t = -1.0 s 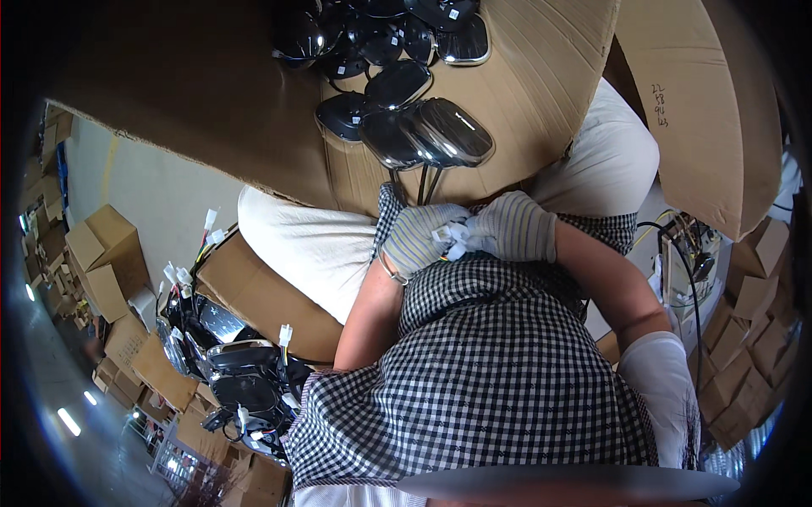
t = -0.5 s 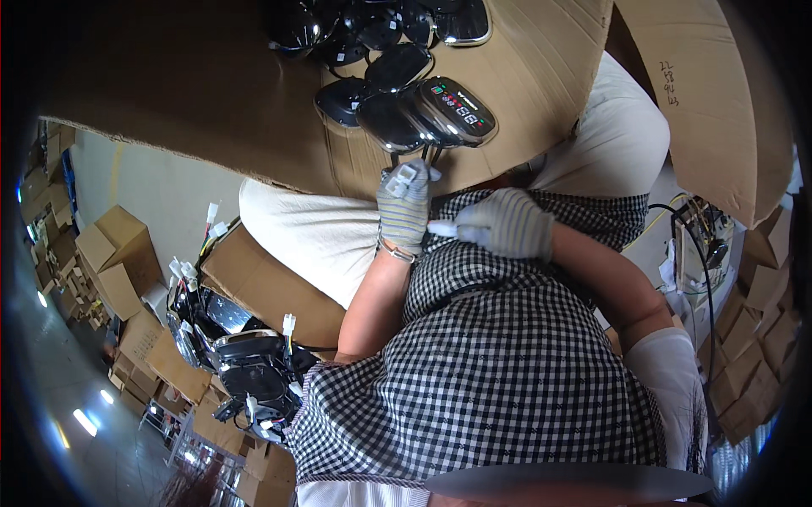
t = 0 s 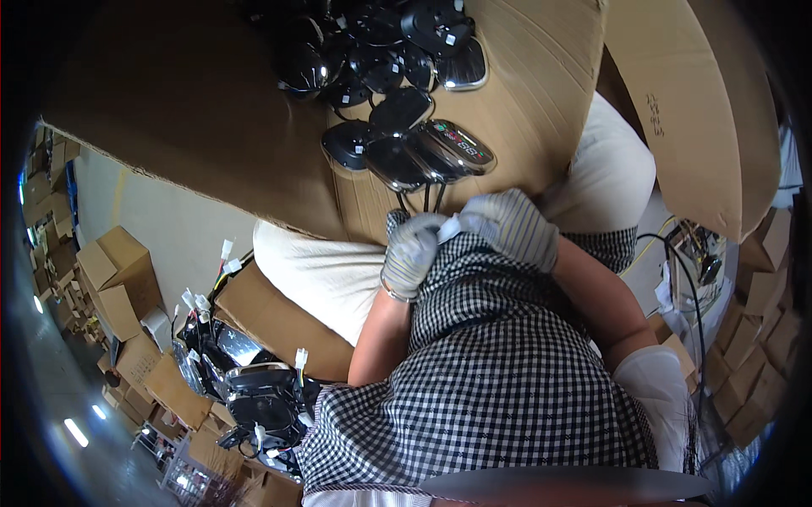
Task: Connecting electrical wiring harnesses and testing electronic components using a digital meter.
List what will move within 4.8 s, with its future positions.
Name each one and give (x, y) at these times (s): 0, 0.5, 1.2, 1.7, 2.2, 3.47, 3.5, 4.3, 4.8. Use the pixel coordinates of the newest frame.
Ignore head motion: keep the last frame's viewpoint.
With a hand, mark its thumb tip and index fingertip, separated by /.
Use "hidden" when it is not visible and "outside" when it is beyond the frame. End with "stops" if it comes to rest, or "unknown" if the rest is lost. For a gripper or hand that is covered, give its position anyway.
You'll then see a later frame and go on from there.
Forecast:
bunch of meter cables with white connectors: (416, 228) (416, 224) (429, 233) (432, 235) (421, 227) (431, 226) (434, 228) (453, 219) (434, 219)
test lead with white plug: (450, 228) (476, 25) (472, 29) (474, 31) (436, 60) (477, 216) (477, 219) (501, 226) (344, 10)
black oval display meter: (435, 25) (435, 25) (427, 32) (427, 30) (390, 31) (422, 152) stops
left hand: (432, 226)/(444, 224) (439, 213)/(444, 201) (445, 227)/(455, 219) (449, 230)/(457, 220) (435, 215)/(444, 210) (445, 219)/(446, 210) (450, 223)/(451, 214) (459, 225)/(461, 213) (439, 219)/(443, 203)
right hand: (461, 220)/(465, 220) (475, 22)/(475, 24) (470, 28)/(465, 26) (480, 30)/(467, 26) (434, 53)/(428, 53) (489, 219)/(495, 216) (489, 221)/(494, 218) (522, 229)/(531, 226) (351, 6)/(356, 3)

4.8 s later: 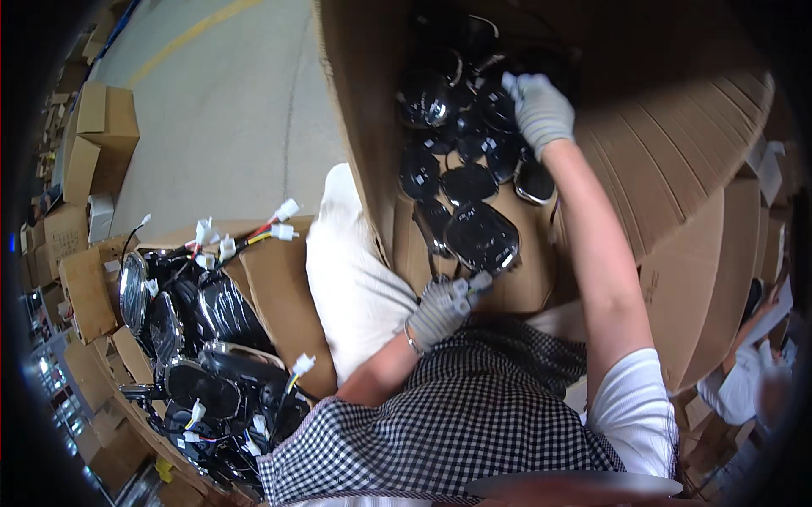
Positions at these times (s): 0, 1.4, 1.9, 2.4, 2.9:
bunch of meter cables with white connectors: (463, 292) (464, 286) (443, 283) (443, 294) (424, 304)
test lead with white plug: (511, 85) (559, 124) (468, 267) (486, 294) (462, 309)
black oval display meter: (481, 237) (481, 237) (472, 213) (476, 207) (479, 202)
black oval display meter: (502, 108) (525, 128) (511, 234) (514, 250) (519, 246)
left hand: (467, 294)/(478, 283) (463, 284)/(475, 267) (457, 282)/(464, 260) (459, 292)/(463, 281) (440, 303)/(444, 295)
right hand: (521, 88)/(521, 87) (558, 128)/(551, 125) (471, 286)/(468, 283) (496, 300)/(485, 306) (461, 308)/(456, 323)

